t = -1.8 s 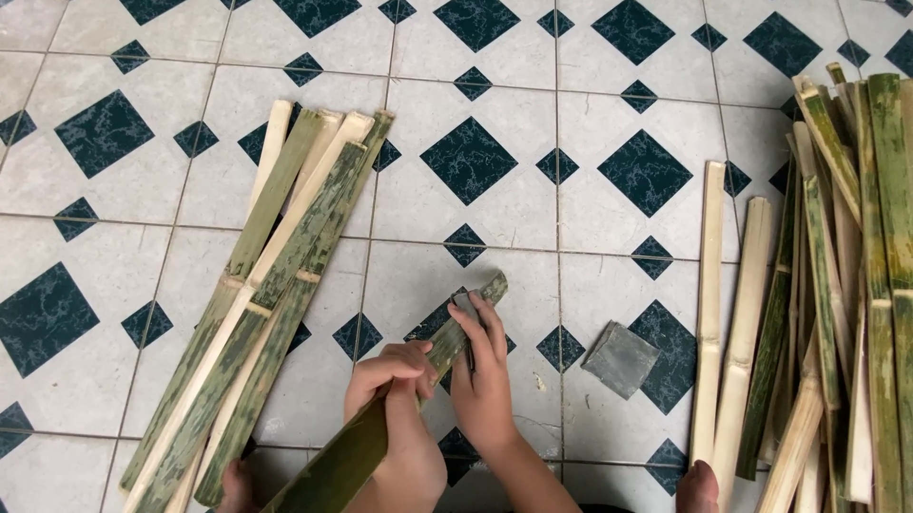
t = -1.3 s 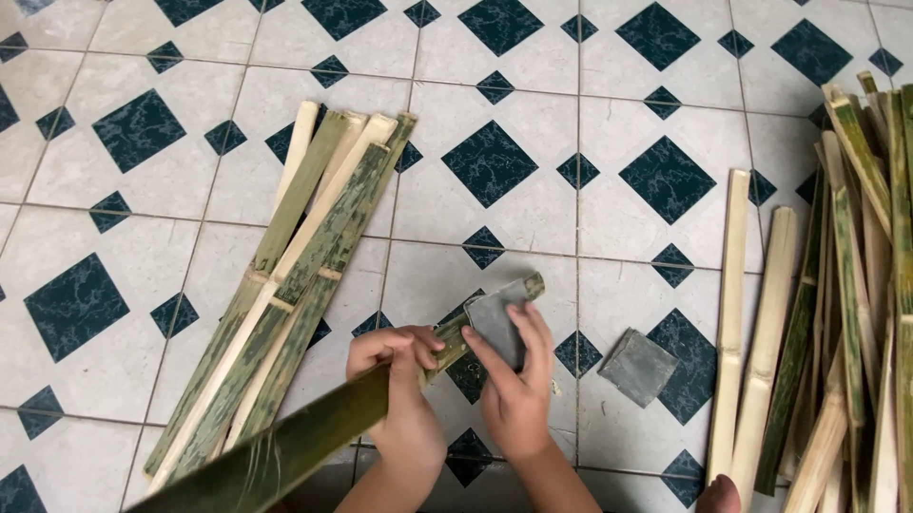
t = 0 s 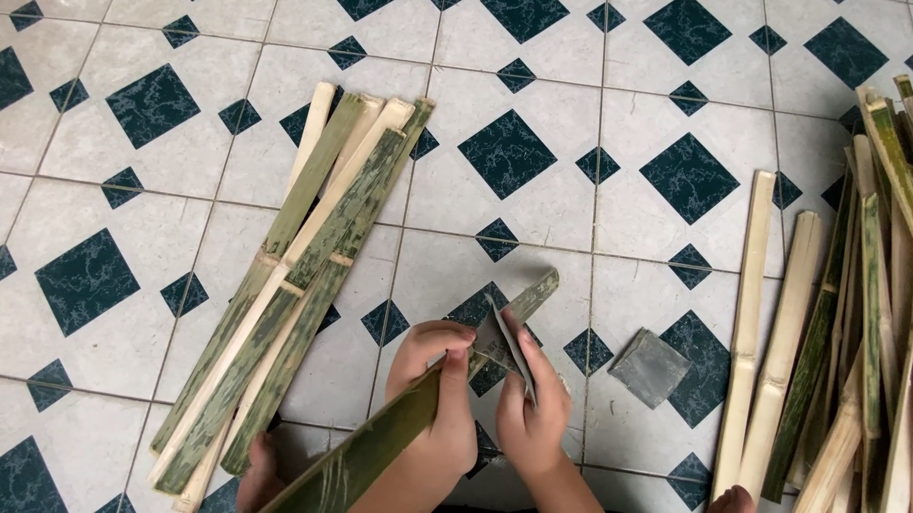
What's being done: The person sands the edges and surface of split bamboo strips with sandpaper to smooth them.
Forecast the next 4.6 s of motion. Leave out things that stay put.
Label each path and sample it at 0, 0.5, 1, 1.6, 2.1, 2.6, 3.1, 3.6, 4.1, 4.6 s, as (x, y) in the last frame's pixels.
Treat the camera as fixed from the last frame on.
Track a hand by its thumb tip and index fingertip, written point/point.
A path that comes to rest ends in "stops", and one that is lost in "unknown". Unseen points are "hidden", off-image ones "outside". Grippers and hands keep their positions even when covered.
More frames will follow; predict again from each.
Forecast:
wide green bamboo strip: (414, 403) (422, 409) (419, 409) (437, 424) (426, 413) (401, 396) (399, 388) (394, 382) (413, 394) (410, 391)
folded gray sandpaper: (505, 346) (516, 344) (518, 349) (530, 348) (527, 344) (522, 345) (504, 351) (480, 347) (493, 320) (489, 317)
left hand: (463, 352)/(469, 346) (474, 362)/(485, 352) (477, 363)/(487, 357) (503, 388)/(509, 386) (476, 379)/(490, 374) (452, 361)/(456, 347) (448, 347)/(450, 339) (442, 341)/(449, 329) (471, 344)/(479, 335) (461, 344)/(467, 335)
right hand: (513, 376)/(518, 329) (514, 354)/(540, 322) (529, 362)/(506, 328) (583, 337)/(564, 306) (588, 326)/(568, 287) (547, 340)/(556, 296) (529, 351)/(516, 328) (470, 383)/(486, 330) (510, 372)/(487, 315) (502, 373)/(483, 316)

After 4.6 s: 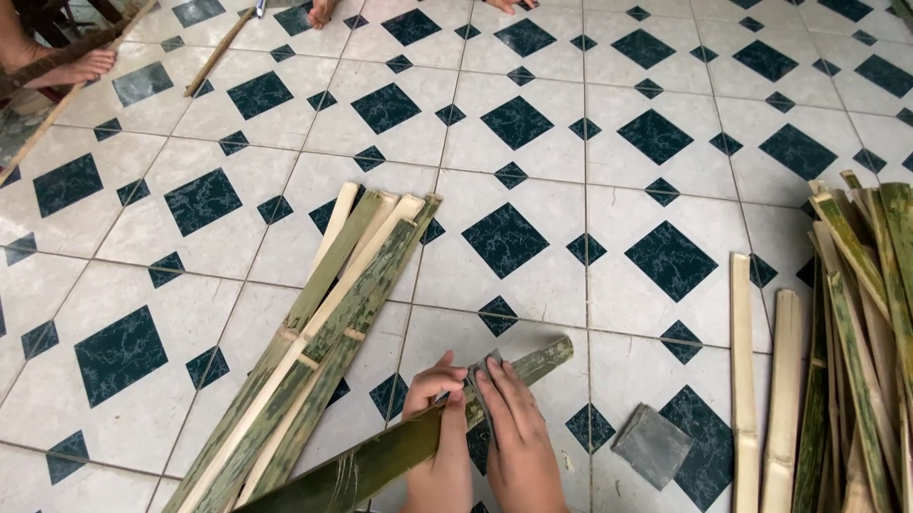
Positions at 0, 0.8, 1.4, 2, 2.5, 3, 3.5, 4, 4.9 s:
wide green bamboo strip: (412, 440) (410, 443) (394, 448) (345, 473) stops
left hand: (457, 399)/(461, 389) (460, 395)/(466, 391) (424, 402)/(456, 377) (363, 414)/(388, 416) (373, 413)/(385, 408) (388, 413)/(385, 396) (381, 413)/(386, 398) stops
right hand: (495, 432)/(477, 377) (477, 417)/(478, 377) (486, 415)/(480, 374) (485, 423)/(478, 371) (486, 425)/(478, 369) (487, 424)/(478, 369) (487, 428)/(478, 371) (487, 424)/(477, 370) (486, 420)/(479, 371)

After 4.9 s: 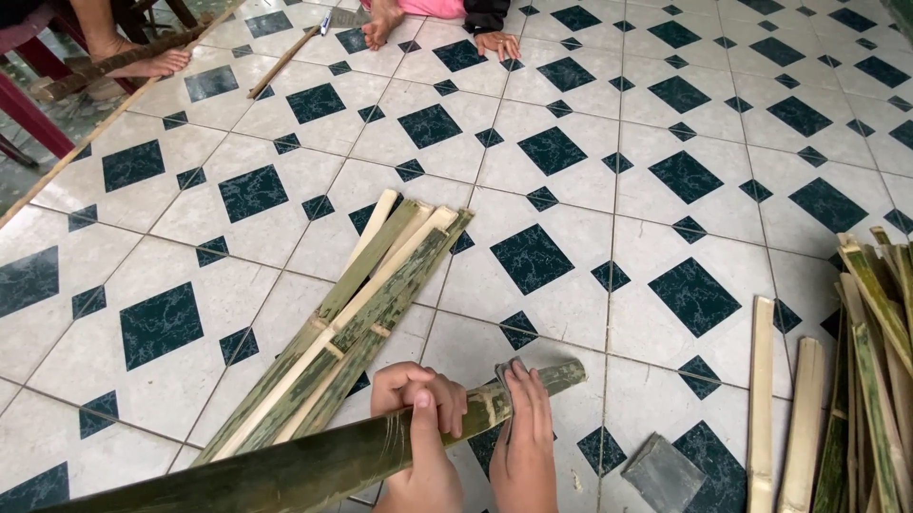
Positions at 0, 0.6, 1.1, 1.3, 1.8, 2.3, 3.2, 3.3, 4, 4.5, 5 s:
left hand: (424, 388)/(430, 377) (426, 390)/(432, 374) (426, 390)/(432, 375) (426, 391)/(432, 375) (424, 389)/(433, 377) (423, 389)/(432, 376) (416, 387)/(431, 377) (412, 388)/(431, 377) (451, 402)/(432, 378) (442, 388)/(436, 378) (440, 385)/(435, 379)

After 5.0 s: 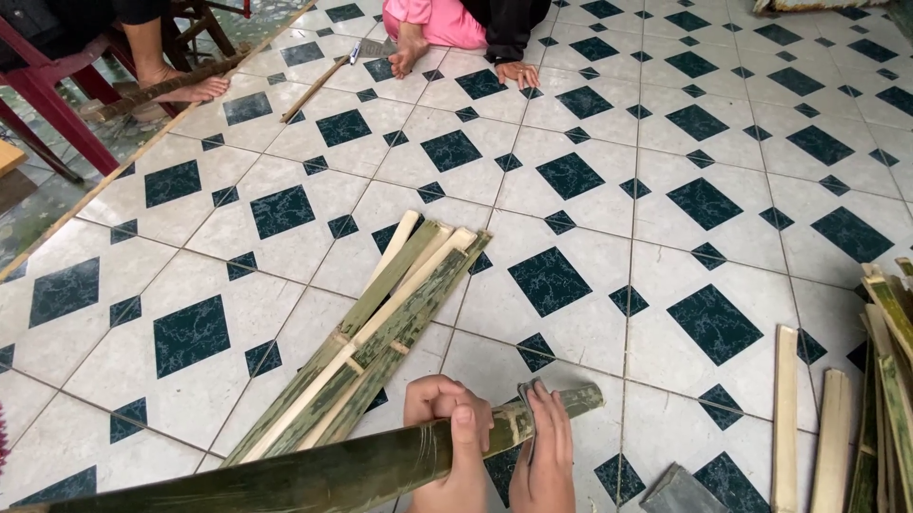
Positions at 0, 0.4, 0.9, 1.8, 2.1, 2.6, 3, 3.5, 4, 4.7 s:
wide green bamboo strip: (427, 450) (427, 451) (426, 449) (409, 448) (392, 462) (360, 435) (362, 435) (355, 440) (368, 447) (386, 445)
folded gray sandpaper: (528, 402) (528, 402) (528, 402) (524, 406) (516, 409) (510, 408) (509, 403) (524, 408) (517, 408) (516, 398)
left hand: (465, 401)/(460, 395) (464, 401)/(461, 393) (461, 399)/(461, 393) (439, 398)/(452, 394) (423, 406)/(446, 403) (388, 381)/(418, 404) (378, 383)/(414, 389) (372, 386)/(391, 387) (394, 393)/(418, 400) (407, 394)/(429, 402)
right hand: (528, 445)/(527, 397) (529, 448)/(527, 397) (528, 449)/(526, 396) (524, 445)/(525, 397) (528, 464)/(519, 401) (528, 456)/(516, 403) (527, 447)/(521, 393) (544, 452)/(528, 405) (541, 462)/(516, 405) (543, 451)/(520, 392)

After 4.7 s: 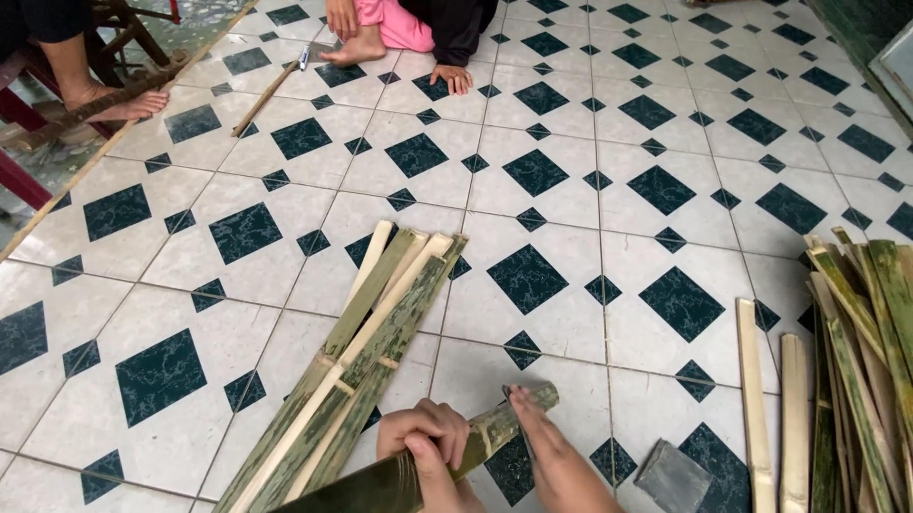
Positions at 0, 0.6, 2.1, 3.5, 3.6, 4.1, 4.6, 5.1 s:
wide green bamboo strip: (401, 482) (403, 479) (411, 474) (465, 458) (466, 457) (462, 462) (447, 460) (436, 456)
folded gray sandpaper: (511, 403) (522, 395) (526, 396) (524, 396) (530, 393) (530, 394) (510, 402) (525, 400)
left hand: (417, 426)/(437, 428) (413, 420)/(419, 429) (428, 414)/(418, 421) (509, 455)/(479, 425) (509, 449)/(477, 423) (498, 455)/(482, 425) (478, 452)/(468, 419) (465, 426)/(461, 415)
right hand: (543, 451)/(514, 397) (549, 440)/(525, 387) (537, 444)/(528, 388) (533, 419)/(519, 383) (538, 418)/(525, 382) (541, 426)/(530, 377) (515, 444)/(510, 390) (540, 434)/(520, 383)

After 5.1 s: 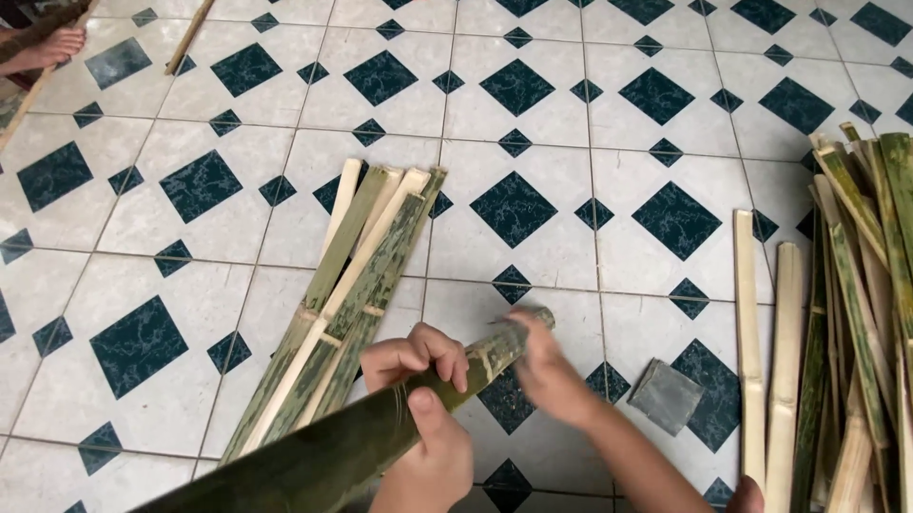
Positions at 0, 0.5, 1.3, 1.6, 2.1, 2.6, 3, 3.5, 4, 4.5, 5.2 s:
wide green bamboo strip: (397, 415) (426, 450) (439, 465) (444, 469) (445, 464) (436, 452) (439, 454) (412, 444) (403, 434) (361, 419) (371, 419)
folded gray sandpaper: (511, 332) (515, 343) (515, 369) (513, 382) (528, 358) (519, 367) (512, 358) (525, 343) (515, 347) stops
left hand: (427, 380)/(427, 365) (466, 443)/(468, 442) (469, 472)/(408, 483) (473, 509)/(427, 497) (479, 484)/(417, 489) (436, 481)/(417, 487) (426, 483)/(423, 485) (456, 476)/(416, 462) (463, 428)/(440, 441) (408, 379)/(396, 407) (414, 373)/(410, 400)
right hand: (528, 364)/(505, 316) (532, 365)/(510, 338) (501, 397)/(506, 367) (505, 407)/(502, 375) (518, 376)/(520, 346) (508, 390)/(511, 356) (494, 391)/(510, 349) (521, 371)/(518, 325) (508, 365)/(503, 330) (529, 371)/(509, 322) (530, 375)/(506, 336)

